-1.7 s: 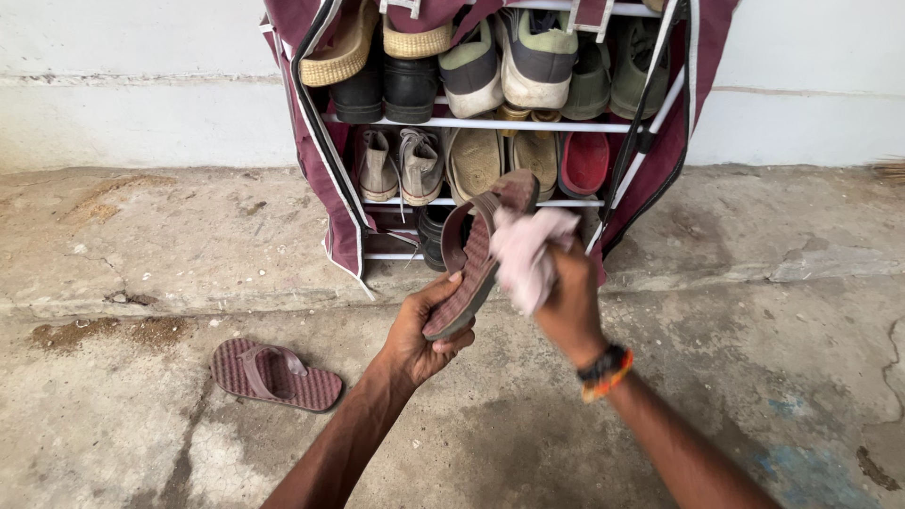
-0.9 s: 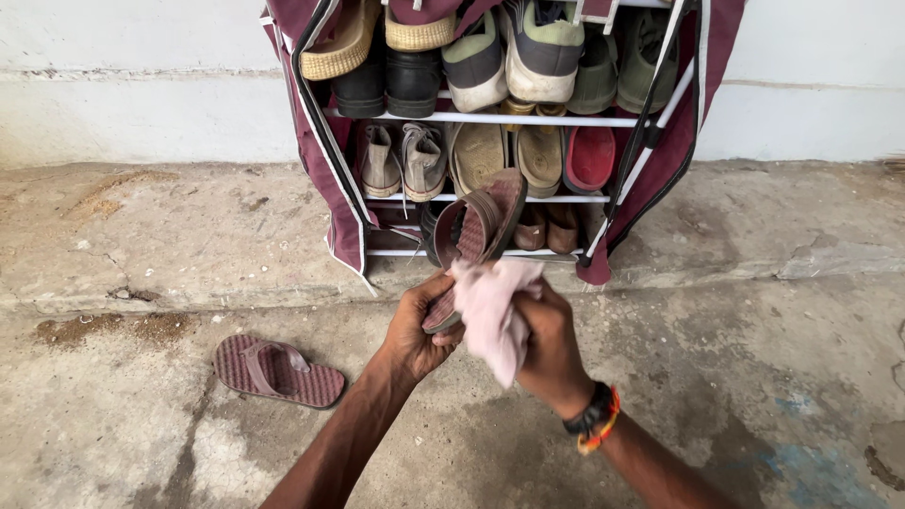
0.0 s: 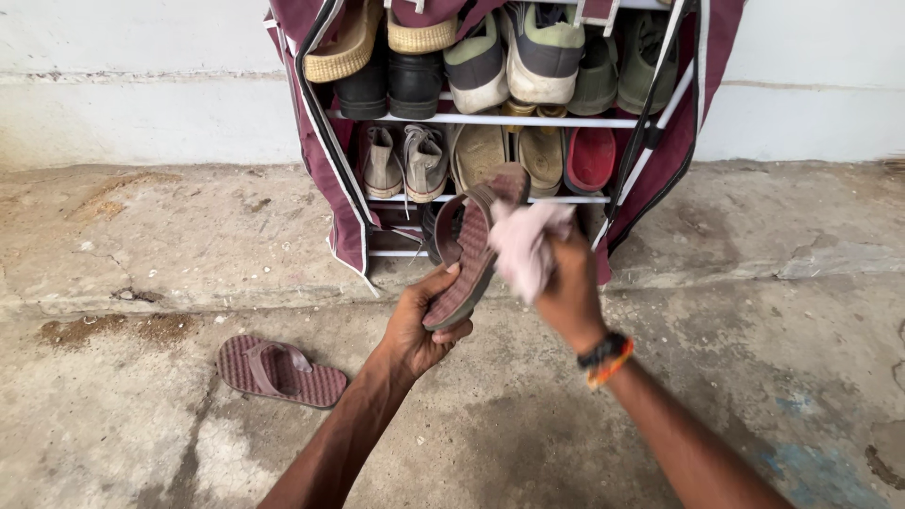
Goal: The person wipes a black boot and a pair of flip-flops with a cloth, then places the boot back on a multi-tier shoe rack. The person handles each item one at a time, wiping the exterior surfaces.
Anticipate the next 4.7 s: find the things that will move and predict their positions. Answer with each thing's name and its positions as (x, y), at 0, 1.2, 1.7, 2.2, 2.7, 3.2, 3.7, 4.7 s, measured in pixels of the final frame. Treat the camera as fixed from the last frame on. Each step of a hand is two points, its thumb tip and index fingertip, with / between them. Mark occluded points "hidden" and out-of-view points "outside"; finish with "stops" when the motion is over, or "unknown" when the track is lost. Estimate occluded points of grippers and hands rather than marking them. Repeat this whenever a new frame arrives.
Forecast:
maroon flip-flop: (474, 249) (465, 243) (467, 250) (446, 263) (447, 243) (501, 261) (503, 277) (505, 280)
pink cloth: (527, 246) (482, 318) (508, 264) (459, 337) (480, 307) (592, 187) (583, 225) (595, 185)
left hand: (452, 269)/(467, 270) (446, 269)/(465, 269) (450, 268)/(464, 275) (455, 275)/(474, 281) (447, 265)/(462, 268) (475, 284)/(496, 270) (517, 304)/(447, 243) (497, 327)/(500, 288)
right hand: (508, 252)/(510, 237) (468, 321)/(473, 299) (487, 273)/(493, 255) (451, 342)/(461, 323) (458, 323)/(470, 288) (567, 195)/(564, 193) (548, 234)/(559, 226) (569, 190)/(573, 173)

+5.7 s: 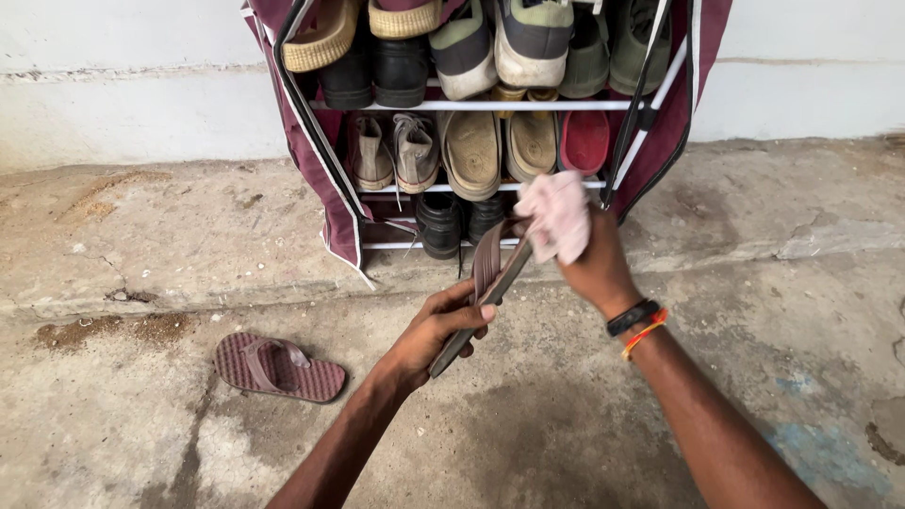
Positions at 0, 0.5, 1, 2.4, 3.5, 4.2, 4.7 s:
maroon flip-flop: (495, 277) (504, 274) (498, 266) (514, 282) (489, 256) (521, 280) (519, 258)
pink cloth: (556, 215) (568, 192) (507, 290) (588, 210) (493, 320) (616, 188) (610, 185)
left hand: (491, 318)/(497, 289) (497, 319)/(501, 291) (491, 312)/(501, 285) (508, 338)/(506, 290) (481, 315)/(482, 278) (500, 343)/(502, 290) (513, 316)/(477, 263)
right hand: (539, 227)/(538, 208) (555, 203)/(559, 187) (491, 285)/(494, 254) (570, 218)/(568, 207) (489, 309)/(492, 272) (591, 179)/(580, 177) (566, 186)/(573, 172)

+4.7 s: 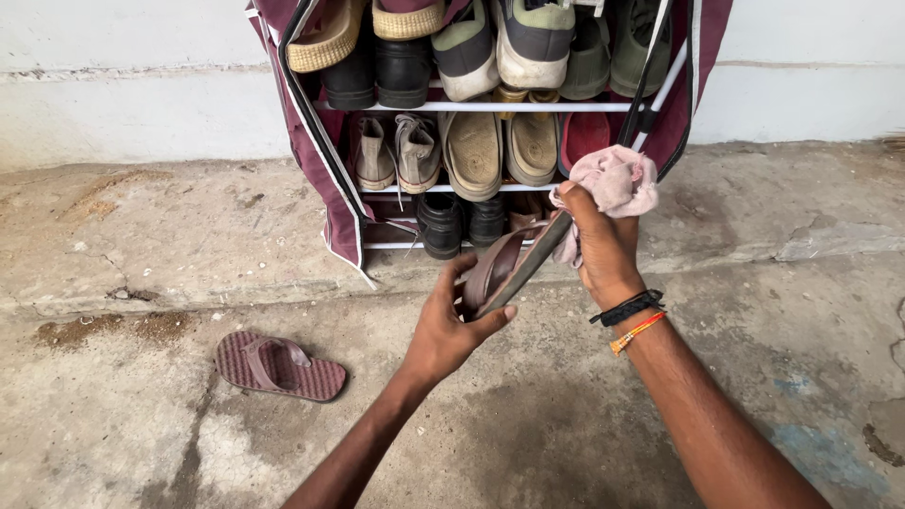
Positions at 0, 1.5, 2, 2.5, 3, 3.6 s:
maroon flip-flop: (520, 259) (515, 240) (501, 252) (519, 241) (504, 257) (513, 244)
pink cloth: (611, 187) (581, 177) (510, 231) (585, 171) (534, 204) (575, 183)
left hand: (514, 316)/(479, 263) (510, 281)/(499, 240) (502, 277)/(494, 251) (510, 288)/(500, 247) (506, 288)/(492, 249) (514, 284)/(503, 247)
right hand: (567, 188)/(574, 174) (550, 180)/(556, 152) (484, 237)/(495, 207) (555, 169)/(552, 171) (506, 200)/(522, 201) (540, 181)/(543, 170)

